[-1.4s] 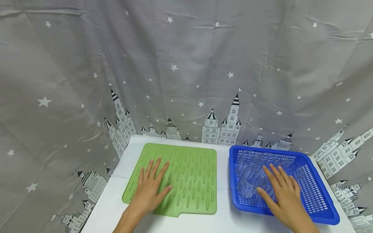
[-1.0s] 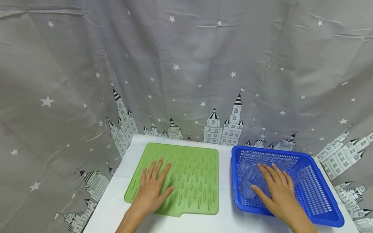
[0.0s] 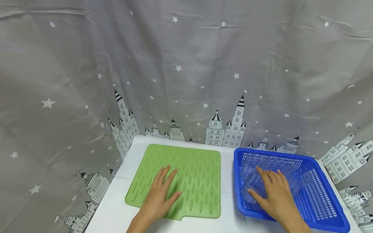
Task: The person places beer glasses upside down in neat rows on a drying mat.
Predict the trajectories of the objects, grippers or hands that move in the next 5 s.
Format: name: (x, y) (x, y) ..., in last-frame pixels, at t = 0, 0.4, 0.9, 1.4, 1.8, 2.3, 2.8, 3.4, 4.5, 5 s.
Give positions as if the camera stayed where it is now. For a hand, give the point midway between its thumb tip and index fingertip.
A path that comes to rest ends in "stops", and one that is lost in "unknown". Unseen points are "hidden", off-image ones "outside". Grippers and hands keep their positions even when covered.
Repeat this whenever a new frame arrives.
clear glass beer mug: (253, 186) (253, 187) (255, 186) (257, 182) (251, 179) (225, 177) (205, 184) (199, 186) (202, 185) (204, 184)
left hand: (172, 180) (174, 180) (177, 181) (181, 182) (186, 183) (191, 184) (191, 185) (192, 188) (189, 189) (187, 188)
right hand: (245, 178) (245, 180) (247, 180) (247, 175) (242, 170) (213, 169) (192, 177) (187, 178) (202, 174) (209, 173)

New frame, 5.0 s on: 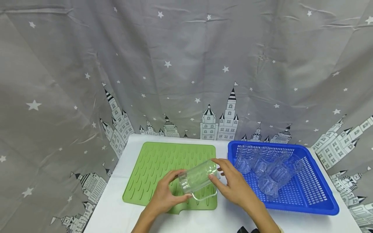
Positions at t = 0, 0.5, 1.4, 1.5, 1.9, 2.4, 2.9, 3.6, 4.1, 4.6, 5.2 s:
clear glass beer mug: (198, 178) (182, 177) (174, 179) (174, 178) (168, 173) (163, 165) (156, 159) (150, 148) (148, 145) stops
left hand: (182, 183) (171, 173) (169, 171) (168, 171) (162, 166) (155, 157) (147, 150) (142, 140) (140, 138) (137, 136) (135, 136)
right hand: (203, 167) (205, 172) (209, 171) (213, 171) (233, 170) (254, 169) (259, 171) (256, 174) stops

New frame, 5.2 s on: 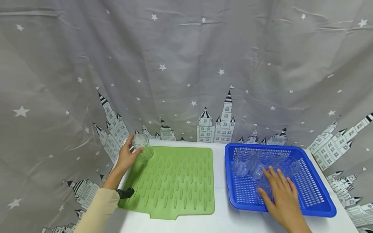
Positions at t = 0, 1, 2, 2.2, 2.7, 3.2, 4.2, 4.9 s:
clear glass beer mug: (264, 185) (265, 185) (268, 188) (268, 187) (273, 184) (276, 181) (254, 178) (226, 175)
left hand: (131, 140) (129, 175) (138, 183) stops
right hand: (253, 178) (255, 178) (261, 178) (261, 177) (266, 171) (268, 168) (245, 165) (219, 161)

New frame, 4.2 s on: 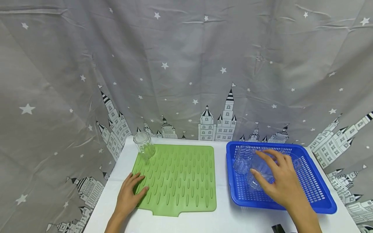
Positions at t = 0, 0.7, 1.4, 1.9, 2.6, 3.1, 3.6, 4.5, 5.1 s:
clear glass beer mug: (261, 172) (235, 168) (210, 167) (195, 169) (177, 174) (173, 178) (173, 179) (173, 180) (166, 180)
right hand: (247, 162) (221, 158) (194, 160) (179, 162) (162, 168) (158, 171) (158, 172) (167, 167) (175, 165)

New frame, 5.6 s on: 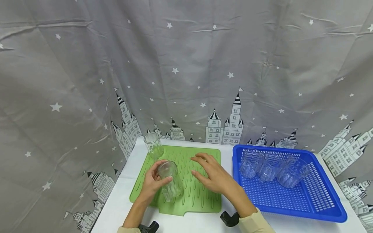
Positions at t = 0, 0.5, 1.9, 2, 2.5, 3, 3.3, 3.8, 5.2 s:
clear glass beer mug: (171, 179) (172, 176) (178, 155) (178, 154) (179, 149) stops
left hand: (162, 169) (164, 167) (172, 146) (172, 145) (172, 141) (175, 141) (174, 139) (169, 143) (148, 182)
right hand: (185, 165) (204, 164) (242, 158) stops

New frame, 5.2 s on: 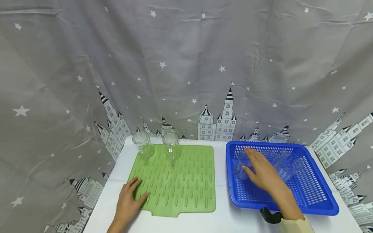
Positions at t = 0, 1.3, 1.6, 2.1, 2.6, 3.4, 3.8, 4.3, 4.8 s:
clear glass beer mug: (242, 166) (244, 161) (245, 155) (246, 152) (241, 152) (213, 155) (201, 160) (188, 163) (184, 164)
left hand: (139, 185) (140, 184) (139, 184) (139, 185) (139, 185) (139, 186) (138, 186) (138, 185) (150, 182)
right hand: (236, 158) (237, 152) (239, 145) (240, 143) (234, 143) (203, 148) (190, 152) (177, 155) (173, 157)

